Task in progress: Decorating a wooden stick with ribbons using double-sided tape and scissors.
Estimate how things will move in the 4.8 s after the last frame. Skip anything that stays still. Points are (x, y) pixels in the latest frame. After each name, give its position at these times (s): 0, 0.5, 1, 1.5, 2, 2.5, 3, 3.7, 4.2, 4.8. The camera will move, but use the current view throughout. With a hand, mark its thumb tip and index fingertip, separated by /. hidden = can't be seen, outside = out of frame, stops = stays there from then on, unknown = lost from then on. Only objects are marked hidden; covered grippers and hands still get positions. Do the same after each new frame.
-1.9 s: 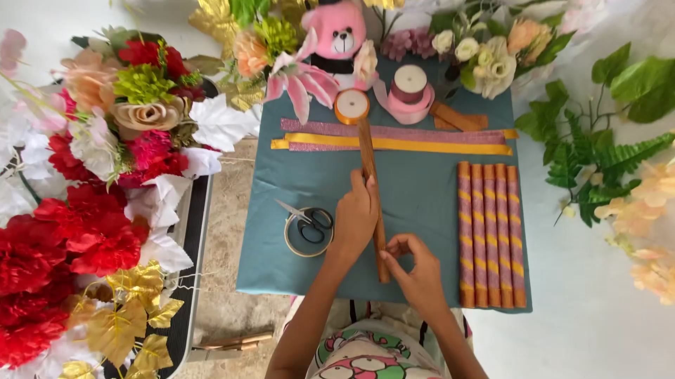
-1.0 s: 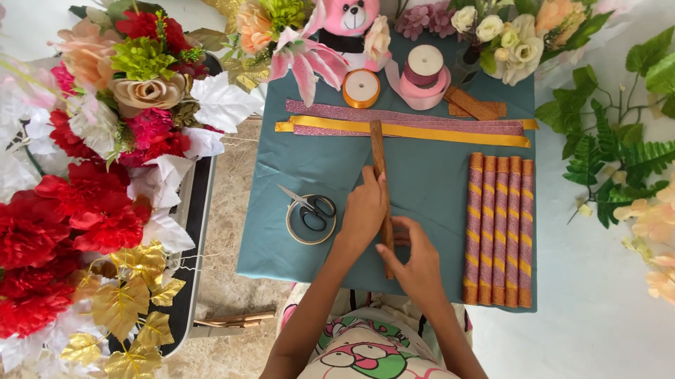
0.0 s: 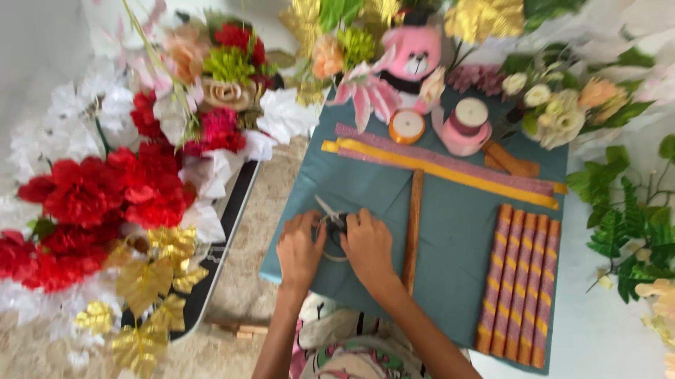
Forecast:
roll of double-sided tape: (332, 238) (359, 233) (412, 202) (399, 180) (394, 167) (407, 174) (413, 168) (408, 175) (406, 181) (413, 186)
black-handled scissors: (333, 217) (391, 214) (427, 205) (413, 187) (406, 188) (422, 193) (426, 192) (430, 198) (425, 204) (460, 205)
left hand: (321, 227)/(318, 218) (346, 215)/(351, 209) (415, 186)/(421, 174) (400, 177)/(403, 167) (394, 168)/(395, 170) (397, 169)/(400, 169) (403, 183)/(394, 195) (397, 168)/(399, 150) (397, 174)/(401, 155) (394, 157)/(390, 173)
right hand: (346, 236)/(352, 223) (392, 228)/(392, 210) (409, 207)/(408, 195) (398, 196)/(389, 186) (396, 200)/(389, 193) (406, 194)/(399, 194) (414, 196)/(408, 191) (413, 193)/(408, 191) (411, 198)/(409, 196) (425, 194)/(423, 185)

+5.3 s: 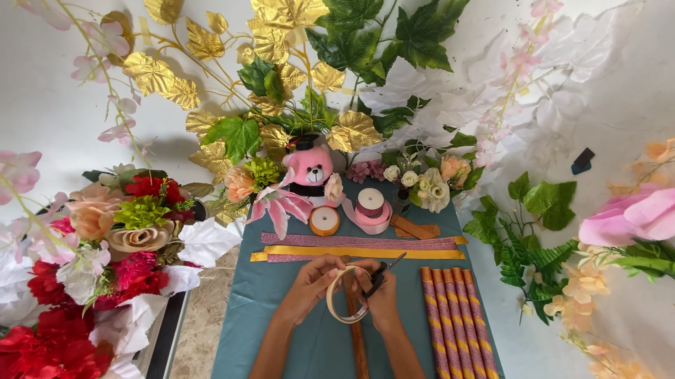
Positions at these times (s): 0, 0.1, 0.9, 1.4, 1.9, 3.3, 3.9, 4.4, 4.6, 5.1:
roll of double-sided tape: (349, 295) (350, 293) (357, 293) (355, 292) (355, 295) (365, 307) (363, 306) (366, 309) (367, 308) (368, 303)
black-handled scissors: (380, 275) (380, 276) (386, 278) (382, 278) (381, 280) (395, 283) (395, 281) (393, 280) (393, 280) (397, 276)
left hand: (337, 272)/(343, 269) (338, 272)/(343, 269) (339, 276)/(348, 267) (338, 275)/(345, 270) (337, 278)/(341, 278) (354, 291)/(356, 286) (345, 275)/(346, 262) (358, 286)/(354, 281) (359, 284)/(355, 281) (347, 276)/(350, 257)
right hand: (358, 269)/(351, 266) (358, 269)/(353, 266) (361, 271)/(357, 266) (358, 271)/(355, 266) (354, 274)/(352, 268) (368, 281)/(362, 274) (370, 276)/(361, 273) (369, 277)/(359, 275) (371, 276)/(359, 274) (377, 272)/(364, 270)

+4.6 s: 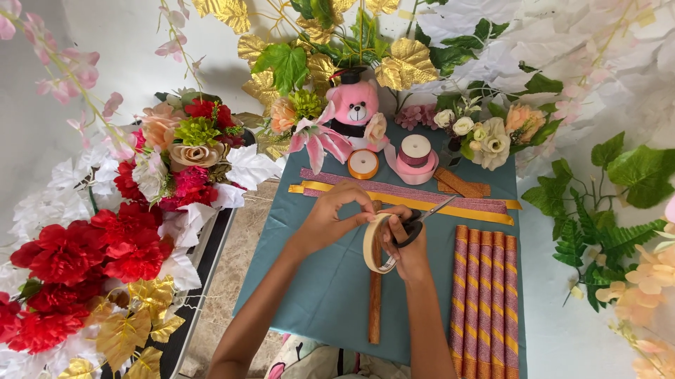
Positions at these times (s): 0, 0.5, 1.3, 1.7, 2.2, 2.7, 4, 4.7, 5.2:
roll of double-sided tape: (382, 243) (387, 240) (385, 241) (382, 241) (381, 240) (381, 241) (380, 242) (378, 239) (369, 249)
black-handled scissors: (417, 223) (422, 220) (420, 221) (418, 221) (418, 221) (417, 221) (413, 220) (410, 220) (400, 225)
left hand: (374, 216)/(371, 213) (364, 207)/(371, 189) (364, 214)/(366, 209) (363, 221)/(362, 220) (365, 211)/(362, 211) (361, 212)/(362, 212) (361, 211)/(352, 203) (366, 221)/(366, 217) (361, 231)/(358, 230)
right hand: (393, 216)/(383, 213) (401, 213)/(388, 209) (399, 214)/(386, 210) (397, 216)/(384, 211) (396, 215)/(383, 212) (396, 215)/(383, 211) (391, 215)/(379, 211) (391, 212)/(378, 211) (375, 226)/(370, 223)

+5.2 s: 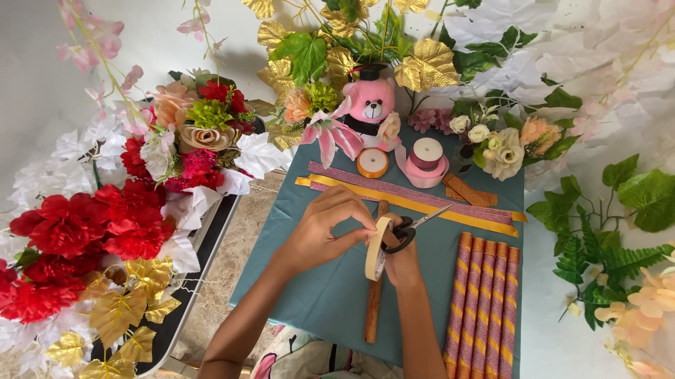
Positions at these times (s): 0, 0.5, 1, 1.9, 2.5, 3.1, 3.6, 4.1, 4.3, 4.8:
roll of double-sided tape: (378, 248) (361, 242) (338, 243) (317, 286) (340, 280) (341, 292) (336, 299) (339, 308) (338, 305) (303, 304)
black-handled scissors: (408, 227) (382, 230) (372, 229) (366, 268) (413, 288) (396, 299) (399, 298) (386, 285) (378, 290) (337, 291)
left hand: (376, 231)/(373, 229) (358, 240)/(357, 242) (346, 231)/(344, 233) (326, 257)/(321, 250) (338, 270)/(346, 260) (350, 283)/(359, 274) (352, 284)/(361, 273) (342, 282)/(346, 272) (334, 288)/(333, 272) (313, 303)/(314, 268)
right hand: (383, 226)/(378, 223) (361, 228)/(355, 239) (344, 240)/(353, 198) (357, 276)/(350, 266) (403, 312)/(437, 309) (395, 321)/(428, 330) (405, 316)/(423, 334) (395, 303)/(408, 305) (391, 307)/(403, 307) (301, 282)/(303, 262)

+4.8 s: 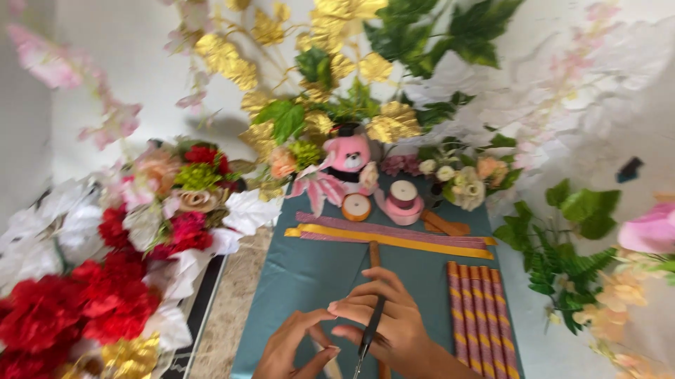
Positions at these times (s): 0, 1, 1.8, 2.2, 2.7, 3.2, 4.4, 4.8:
roll of double-sided tape: (327, 356) outside outside (265, 378) (329, 332) (360, 341) (355, 318) (357, 320)
black-handled scissors: (369, 332) (253, 277) (222, 285) (272, 271) (375, 328) (409, 341) (438, 332) (431, 329)
left hand: (335, 353)/(332, 316) (245, 378)/(226, 342) outside/(245, 361) (280, 375)/(264, 369) (347, 327)/(331, 285) (377, 323)/(374, 314) (380, 316)/(377, 298) (379, 317)/(379, 302)
right hand: (332, 329)/(332, 309) (241, 287)/(242, 284) (219, 299)/(230, 302) (258, 279)/(255, 283) (350, 320)/(350, 308) (377, 317)/(384, 313) (436, 364)/(469, 353) (426, 355)/(471, 350)

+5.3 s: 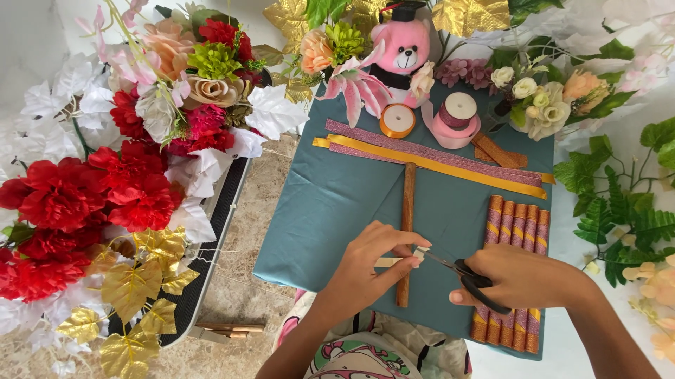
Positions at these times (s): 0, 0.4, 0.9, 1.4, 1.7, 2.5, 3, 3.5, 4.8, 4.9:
roll of double-sided tape: (392, 260) (393, 256) (383, 265) (363, 267) (360, 270) (303, 279) (270, 272) (239, 274) (317, 298) (323, 287)
black-handled scissors: (463, 273) (468, 274) (478, 234) (443, 264) (438, 269) (368, 258) (329, 253) (243, 179) (330, 175) (377, 210)
left hand: (419, 266)/(425, 247) (417, 264)/(425, 249) (408, 267)/(408, 225) (393, 259)/(394, 250) (389, 260)/(389, 255) (319, 256)/(325, 258) (286, 247)/(293, 245) (271, 299)/(258, 255) (337, 312)/(338, 273) (341, 301)/(339, 261)
right hand: (450, 296)/(496, 303) (455, 297)/(502, 313) (462, 258)/(502, 273) (440, 286)/(486, 282) (433, 290)/(482, 286) (342, 262)/(338, 253) (314, 250)/(311, 241) (235, 195)/(243, 197) (306, 190)/(300, 192) (339, 234)/(332, 219)

